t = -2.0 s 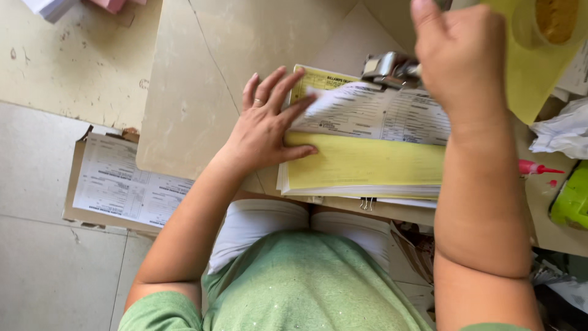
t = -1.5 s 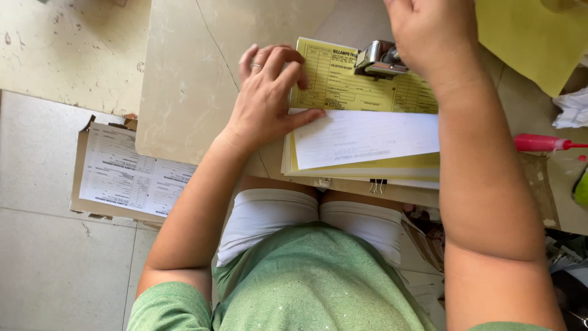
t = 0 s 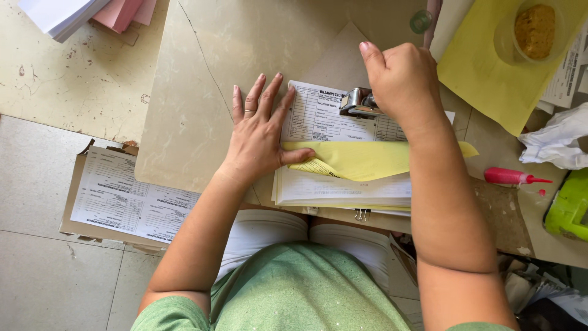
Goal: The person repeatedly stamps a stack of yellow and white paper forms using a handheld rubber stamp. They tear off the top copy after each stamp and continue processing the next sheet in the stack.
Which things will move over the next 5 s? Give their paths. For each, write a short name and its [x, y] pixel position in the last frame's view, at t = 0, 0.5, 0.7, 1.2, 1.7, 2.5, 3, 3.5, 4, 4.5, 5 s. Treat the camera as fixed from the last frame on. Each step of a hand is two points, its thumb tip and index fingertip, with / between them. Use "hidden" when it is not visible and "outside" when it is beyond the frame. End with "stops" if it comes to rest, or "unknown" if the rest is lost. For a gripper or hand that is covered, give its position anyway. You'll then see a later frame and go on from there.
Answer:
metal numbering stamp: [360, 103] [376, 89] [365, 102] [356, 104] [361, 100] [362, 102] [366, 98] [355, 103] [369, 95] [359, 103] [369, 93]
left hand: [316, 155]/[292, 87] [311, 166]/[316, 158] [317, 150]/[292, 141] [315, 155]/[295, 89] [317, 155]/[297, 132] [315, 153]/[298, 91] [315, 174]/[313, 171] [316, 141]/[299, 90] [323, 176]/[324, 166] [322, 144]/[299, 86] [320, 151]/[311, 114]
right hand: [365, 44]/[391, 88] [396, 21]/[424, 76] [371, 41]/[398, 86] [361, 52]/[379, 93] [366, 42]/[395, 84] [368, 42]/[390, 91] [370, 35]/[397, 85] [361, 51]/[377, 94] [377, 32]/[402, 83] [363, 46]/[393, 88] [386, 27]/[407, 84]

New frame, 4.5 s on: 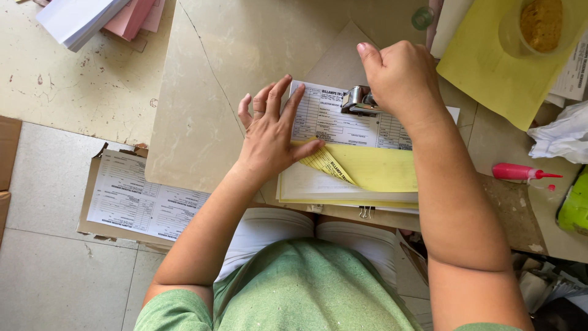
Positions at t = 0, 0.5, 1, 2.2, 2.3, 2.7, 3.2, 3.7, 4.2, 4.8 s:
metal numbering stamp: [360, 101] [369, 91] [361, 100] [360, 102] [357, 103] [369, 93] [358, 103] [365, 101] [357, 101] [371, 94]
left hand: [325, 142]/[301, 86] [323, 150]/[313, 114] [321, 139]/[309, 119] [323, 137]/[300, 90] [325, 137]/[303, 96] [311, 161]/[326, 164] [325, 142]/[301, 92] [323, 141]/[306, 148] [321, 138]/[301, 92] [330, 168]/[324, 148]
right hand: [362, 45]/[393, 85] [384, 26]/[406, 81] [368, 43]/[394, 85] [366, 47]/[389, 89] [360, 53]/[381, 90] [377, 28]/[398, 82] [363, 52]/[382, 92] [372, 42]/[401, 84] [360, 51]/[381, 89] [382, 32]/[411, 79]

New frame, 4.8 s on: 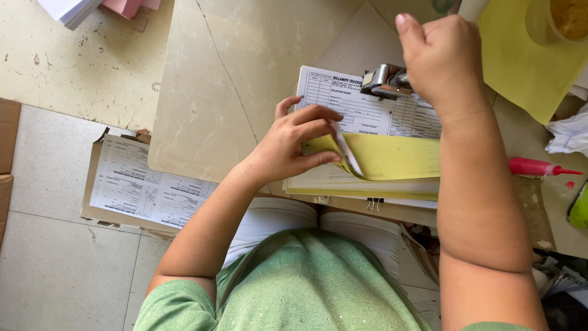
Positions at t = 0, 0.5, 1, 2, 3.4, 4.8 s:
metal numbering stamp: [387, 82] [438, 107] [461, 112] [385, 92] [392, 81] [376, 90]
left hand: [341, 160]/[336, 139] [327, 148]/[328, 104] [336, 131]/[322, 124] [336, 159]/[335, 129] [330, 171]/[324, 163] [331, 147]/[308, 78]
right hand: [402, 15]/[431, 67] [496, 51]/[480, 120] [538, 54]/[502, 79] [378, 45]/[418, 73] [381, 14]/[428, 64] [368, 23]/[408, 75]

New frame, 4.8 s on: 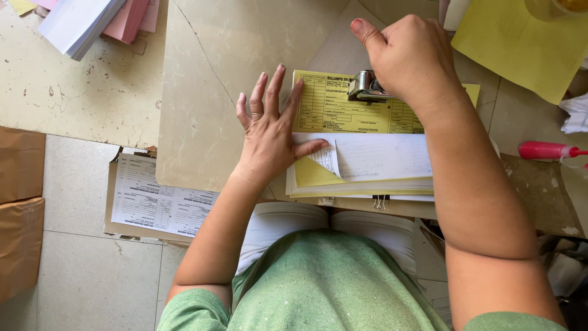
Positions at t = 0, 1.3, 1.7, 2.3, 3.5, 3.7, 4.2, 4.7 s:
metal numbering stamp: [368, 86] [363, 87] [383, 74] [365, 88] [384, 70] [378, 81] [368, 89] [379, 82]
left hand: [330, 148]/[300, 82] [334, 145]/[304, 86] [334, 169]/[333, 154] [334, 140]/[303, 82] [334, 144]/[319, 102] [327, 156]/[333, 149] [329, 140]/[303, 83] [321, 150]/[326, 158]
right hand: [353, 21]/[400, 68] [348, 34]/[386, 80] [369, 9]/[414, 58] [353, 31]/[395, 73] outside/[428, 45] [363, 11]/[412, 62] [355, 25]/[399, 73] [364, 15]/[411, 65]

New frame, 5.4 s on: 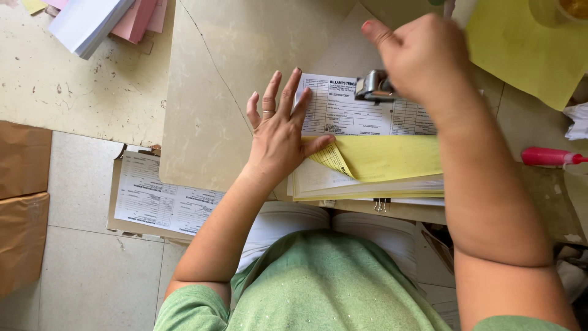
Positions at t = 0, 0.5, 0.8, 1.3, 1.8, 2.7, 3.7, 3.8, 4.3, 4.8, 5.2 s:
metal numbering stamp: [376, 87] [374, 88] [370, 89] [384, 78] [371, 88] [375, 84] [382, 80] [376, 83] [373, 87] [383, 75] [373, 85]
left hand: [336, 138]/[307, 90] [323, 142]/[321, 133] [331, 131]/[308, 92] [338, 165]/[333, 150] [329, 129]/[305, 84] [331, 132]/[316, 112] [342, 173]/[335, 160] [343, 183]/[327, 164] [336, 136]/[309, 84] [334, 140]/[315, 87] [336, 158]/[323, 146]
right hand: [366, 20]/[408, 70] [357, 25]/[408, 68] [357, 27]/[399, 74] [375, 9]/[426, 61] [351, 24]/[394, 77] [359, 22]/[404, 68] [373, 19]/[406, 71] [367, 23]/[397, 73] [356, 27]/[402, 69] [376, 8]/[425, 59] [360, 23]/[407, 65]

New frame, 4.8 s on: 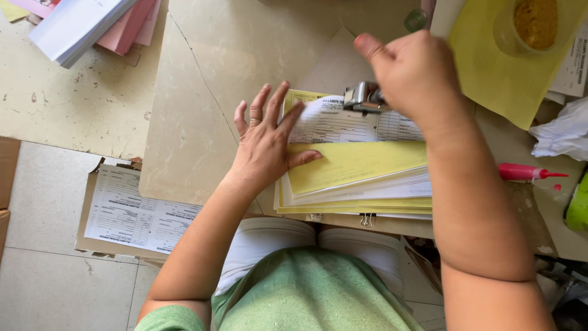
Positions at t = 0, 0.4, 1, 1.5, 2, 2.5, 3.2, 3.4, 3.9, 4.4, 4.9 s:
metal numbering stamp: [366, 97] [357, 106] [360, 104] [357, 109] [355, 109] [367, 99] [358, 107] [355, 107] [364, 101] [357, 109] [356, 108]
left hand: [320, 157]/[301, 107] [323, 175]/[310, 163] [320, 166]/[294, 102] [321, 181]/[310, 164] [323, 165]/[291, 102] [321, 176]/[320, 149] [312, 165]/[312, 159] [310, 159]/[306, 153] [322, 162]/[287, 102] [324, 189]/[308, 164] [327, 164]/[294, 105]
right hand: [358, 37]/[403, 84] [343, 50]/[388, 88] [350, 48]/[389, 90] [343, 54]/[387, 90] [343, 56]/[382, 92] [363, 37]/[412, 79] [343, 52]/[386, 89] [343, 51]/[385, 88] [353, 43]/[394, 88] [344, 54]/[387, 91] [341, 61]/[371, 100]

